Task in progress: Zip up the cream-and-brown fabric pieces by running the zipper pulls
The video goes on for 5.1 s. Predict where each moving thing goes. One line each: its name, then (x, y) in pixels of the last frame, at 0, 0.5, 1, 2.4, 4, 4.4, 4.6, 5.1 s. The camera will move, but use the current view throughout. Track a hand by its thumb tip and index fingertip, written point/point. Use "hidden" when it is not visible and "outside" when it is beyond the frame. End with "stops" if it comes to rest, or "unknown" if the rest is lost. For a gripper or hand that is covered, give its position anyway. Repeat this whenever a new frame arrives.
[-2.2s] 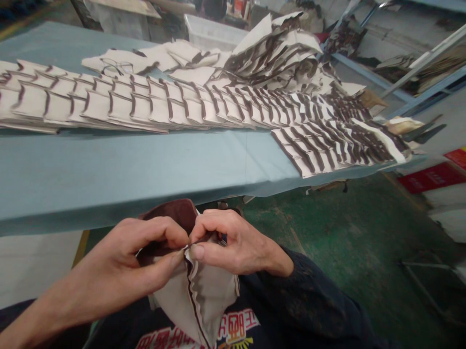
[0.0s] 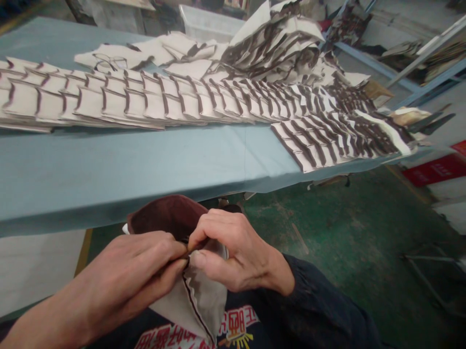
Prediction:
cream-and-brown zippered fabric piece: (185, 273) (184, 276) (181, 280) (182, 277) (195, 259) (198, 266) (211, 270) (209, 269)
left hand: (178, 257)/(179, 271) (175, 254)/(184, 264) (170, 257)/(179, 267) (172, 252)/(166, 271) (162, 227)/(175, 233) (140, 221)/(164, 229) (197, 250)/(196, 248) (208, 241)/(197, 253)
right hand: (189, 258)/(196, 262) (192, 254)/(196, 256) (178, 262)/(193, 263) (186, 253)/(193, 259) (201, 231)/(216, 218) (202, 262)/(227, 242) (193, 272)/(213, 251) (207, 248)/(211, 254)

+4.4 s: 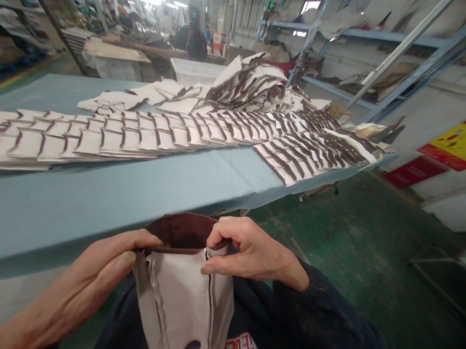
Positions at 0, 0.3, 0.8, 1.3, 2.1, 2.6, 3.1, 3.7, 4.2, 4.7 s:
cream-and-brown zippered fabric piece: (185, 283) (197, 285) (194, 285) (187, 287) (190, 282) (184, 283) (183, 287) (179, 293) (176, 293) (178, 302)
left hand: (133, 244)/(155, 251) (184, 266)/(183, 266) (193, 257)/(184, 271) unknown
right hand: (188, 277)/(212, 258) (179, 287)/(199, 268) (192, 264)/(197, 270) (186, 264)/(189, 269) (196, 257)/(195, 262) (195, 252)/(193, 259) (189, 277)/(189, 288) (171, 292)/(198, 267) (168, 288)/(201, 265) (208, 250)/(213, 262)

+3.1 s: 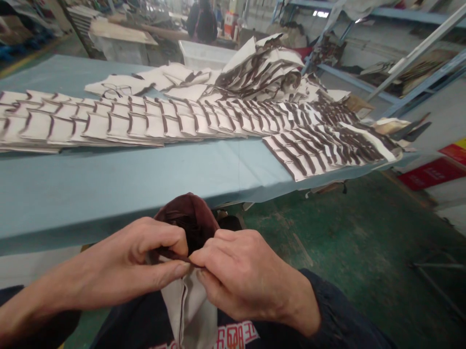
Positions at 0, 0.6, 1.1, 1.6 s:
cream-and-brown zippered fabric piece: (189, 276) (185, 282) (182, 282) (185, 292)
left hand: (185, 254)/(167, 275) (179, 255)/(173, 278) (181, 244)/(168, 277) (144, 274)/(123, 313)
right hand: (196, 267)/(195, 277) (179, 282)/(203, 257) (175, 277)/(207, 255) (217, 242)/(219, 253)

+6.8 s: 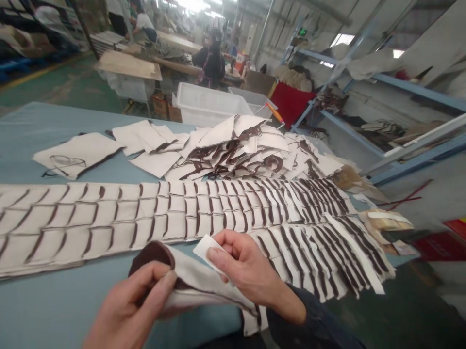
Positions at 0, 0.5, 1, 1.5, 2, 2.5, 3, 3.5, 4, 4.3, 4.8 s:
cream-and-brown zippered fabric piece: (188, 281) outside outside outside outside (200, 334) (204, 324) (210, 332) outside (213, 345) outside
white fabric strip: (210, 252) outside outside (243, 348) (217, 329) (211, 313) (217, 315) outside outside outside outside
left hand: (170, 271)/(158, 304) (109, 343)/outside (193, 343)/outside (235, 330)/outside (217, 314)/outside (211, 302)/(195, 344) (215, 317)/(217, 329) (205, 319)/(210, 345) (208, 317)/(213, 348) (203, 321)/(216, 338) outside
right hand: (199, 253)/(209, 259) outside outside (239, 335)/outside (215, 315)/(227, 336) (207, 305)/(224, 319) (206, 310)/(211, 301) (210, 315)/(204, 302) (218, 308)/(224, 317) (223, 310)/(219, 317) outside

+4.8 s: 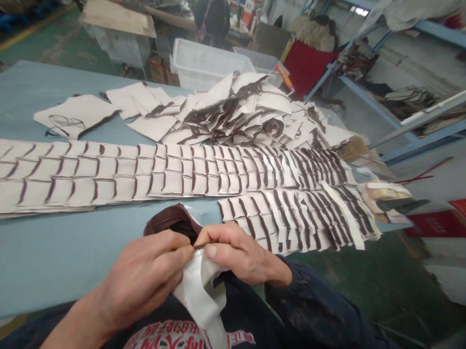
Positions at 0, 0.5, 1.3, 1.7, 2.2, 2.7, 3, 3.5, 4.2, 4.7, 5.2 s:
cream-and-brown zippered fabric piece: (189, 264) (189, 288) (194, 307) (183, 281) (167, 262) (159, 249) (138, 238) (141, 245) (139, 259) (154, 264) (142, 265)
white fabric strip: (199, 296) (207, 323) (214, 299) (193, 300) (180, 280) (172, 258) (165, 253) (168, 254) (154, 290) (156, 293) (144, 295)
left hand: (175, 256)/(194, 260) (158, 262)/(180, 259) (170, 263)/(179, 282) (157, 240)/(163, 273) (159, 253)/(144, 279) (145, 243)/(129, 267) (138, 239)/(126, 265) (140, 232)/(138, 250) (134, 249)/(121, 271) (144, 248)/(116, 279) (136, 252)/(139, 274)
right hand: (186, 263)/(205, 261) (193, 278)/(208, 280) (169, 282)/(202, 266) (186, 244)/(210, 255) (163, 215)/(176, 244) (153, 240)/(162, 229) (152, 254)/(174, 269) (181, 265)/(189, 279) (153, 243)/(132, 225) (151, 250)/(167, 257) (130, 263)/(166, 263)

